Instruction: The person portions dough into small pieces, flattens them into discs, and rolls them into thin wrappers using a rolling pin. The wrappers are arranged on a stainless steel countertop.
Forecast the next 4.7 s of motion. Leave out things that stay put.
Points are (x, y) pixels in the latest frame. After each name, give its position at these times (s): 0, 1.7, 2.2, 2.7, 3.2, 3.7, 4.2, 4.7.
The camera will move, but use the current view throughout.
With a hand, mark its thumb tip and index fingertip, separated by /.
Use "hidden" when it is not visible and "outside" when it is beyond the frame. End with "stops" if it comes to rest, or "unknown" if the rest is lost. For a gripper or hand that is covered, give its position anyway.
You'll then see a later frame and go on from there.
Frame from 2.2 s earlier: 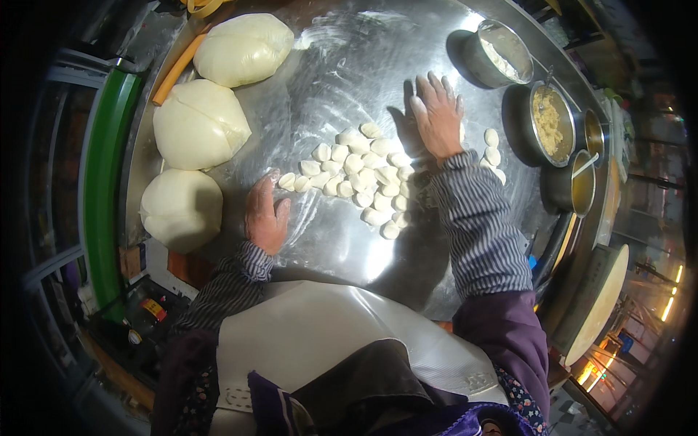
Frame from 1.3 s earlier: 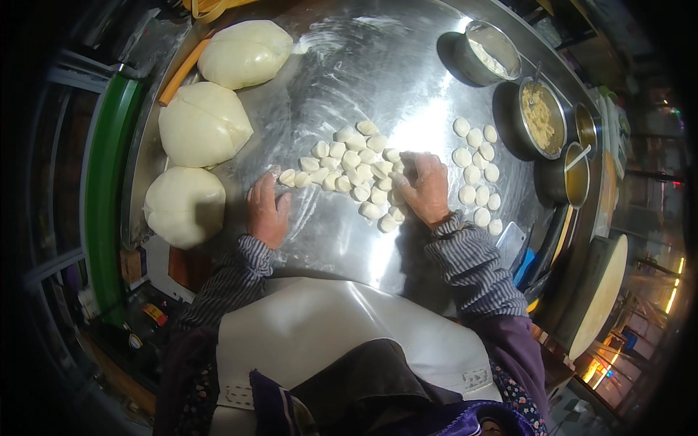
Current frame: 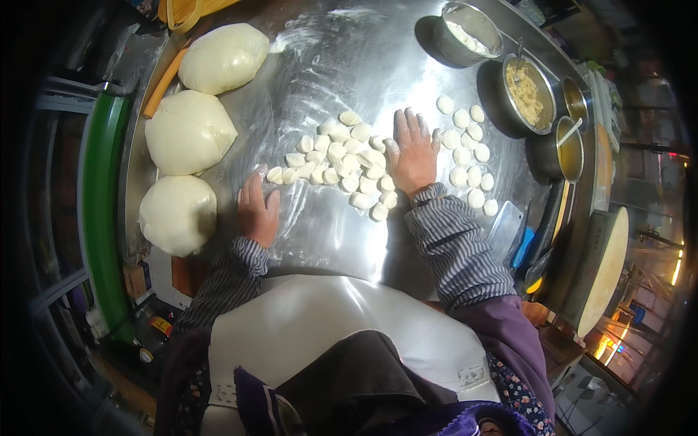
small dough piece: hidden (363, 159) (389, 157) (415, 155) (443, 155) stops
right hand: (386, 144)/(400, 114) (389, 157)/(379, 139) (418, 173)/(425, 158) (382, 149)/(395, 112) (383, 154)/(377, 139) (405, 154)/(412, 130) (384, 161)/(391, 135) (422, 193)/(437, 172)

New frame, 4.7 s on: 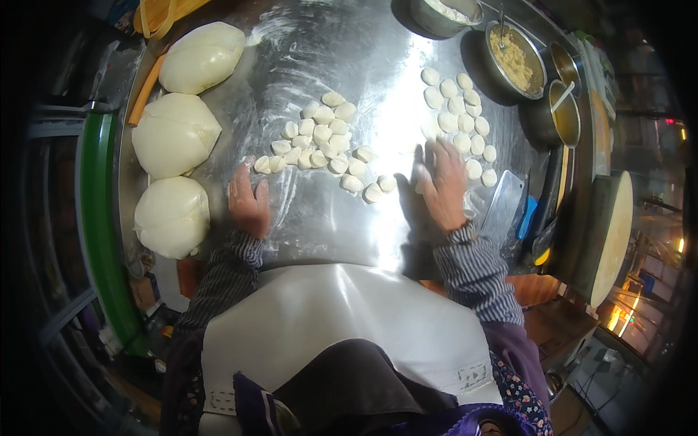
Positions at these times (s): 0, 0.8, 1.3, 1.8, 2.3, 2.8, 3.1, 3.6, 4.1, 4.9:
small dough piece: (387, 183) (397, 183) (406, 154) (414, 124) (422, 94) stops
small dough piece: (373, 193) (373, 193) (373, 193) (373, 193) (373, 193) (373, 193) (383, 203) (397, 199) (422, 191) (422, 191)
small dough piece: (365, 154) (365, 154) (365, 154) (365, 154) (410, 165) (412, 133) (413, 112) (413, 112) hidden hidden
small dough piece: (357, 167) (357, 167) (357, 167) (357, 167) (357, 167) (357, 167) (357, 167) (357, 167) (357, 164) (389, 159)
right hand: (416, 168)/(429, 145) (396, 193)/(397, 169) (361, 151)/(376, 115) (412, 145)/(401, 125) (402, 165)/(402, 144) (367, 141)/(377, 106) (378, 210)/(385, 194) (384, 175)/(406, 140) (376, 170)/(372, 151) (359, 168)/(365, 133)

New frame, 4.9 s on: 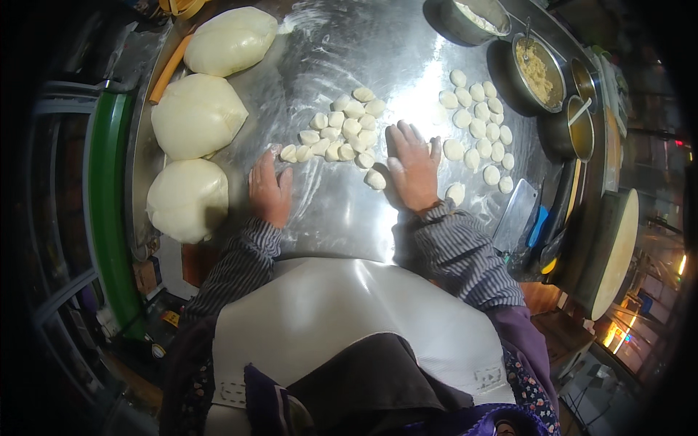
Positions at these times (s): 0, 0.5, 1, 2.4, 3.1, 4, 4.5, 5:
small dough piece: (375, 180) (395, 201) hidden hidden (415, 171) (415, 171) hidden hidden
small dough piece: (413, 159) (431, 158) (431, 158) hidden hidden hidden hidden hidden
small dough piece: hidden hidden hidden hidden hidden hidden (347, 110) (347, 87)
right hand: (382, 165)/(391, 131) (391, 211)/(390, 191) (367, 196)/(364, 160) (388, 140)/(397, 109) (383, 97)/(389, 74) (378, 94)/(382, 81) (343, 72)/(356, 42) (343, 90)/(348, 81)

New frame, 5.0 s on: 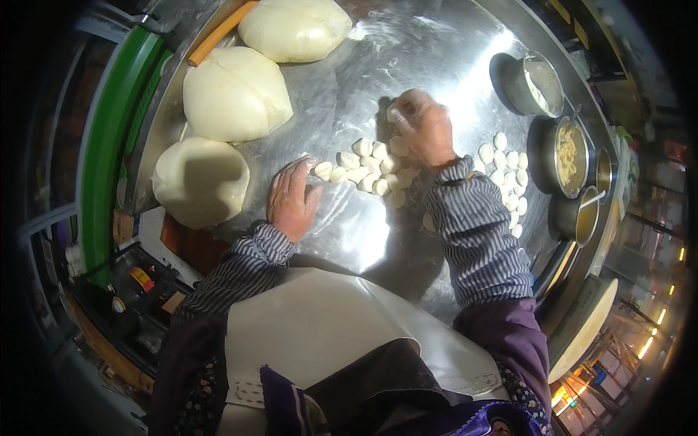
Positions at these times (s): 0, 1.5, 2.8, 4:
small dough piece: (395, 114) (466, 109) stops
right hand: (391, 118)/(397, 110) (399, 145)/(391, 123) (431, 168)/(436, 151) (403, 176)/(431, 145)

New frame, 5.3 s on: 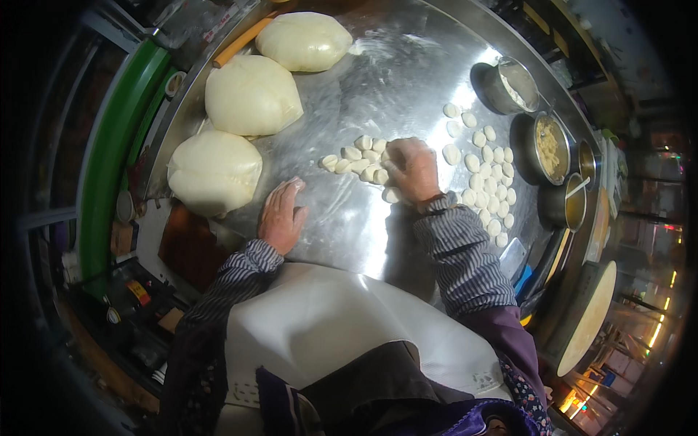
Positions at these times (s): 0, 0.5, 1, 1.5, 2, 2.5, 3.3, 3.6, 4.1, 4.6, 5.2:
small dough piece: hidden (384, 150) (387, 149) hidden hidden hidden (406, 124) stops
small dough piece: (364, 143) (364, 143) (364, 143) (364, 143) (363, 140) (368, 132) (374, 118) stops
right hand: (393, 157)/(397, 144) (383, 109)/(400, 84) (393, 151)/(384, 136) (364, 98)/(383, 74) (375, 148)/(364, 140) (339, 109)/(349, 78) (397, 202)/(407, 178) (368, 179)/(393, 141) (389, 183)/(397, 177) (362, 156)/(382, 124) (397, 165)/(399, 137)

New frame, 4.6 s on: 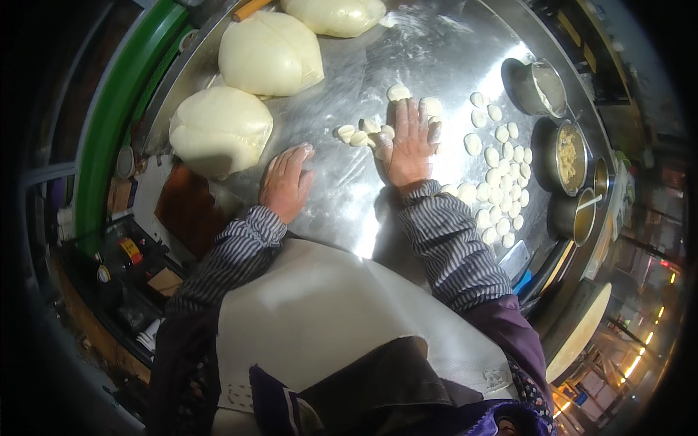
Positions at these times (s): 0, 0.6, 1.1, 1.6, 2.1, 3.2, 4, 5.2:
right hand: (379, 131)/(404, 101) (415, 147)/(421, 118) (400, 148)/(413, 115) (391, 122)/(395, 99) (383, 88)/(392, 67) (368, 169)/(399, 126) (384, 135)/(404, 107) (321, 142)/(336, 98)

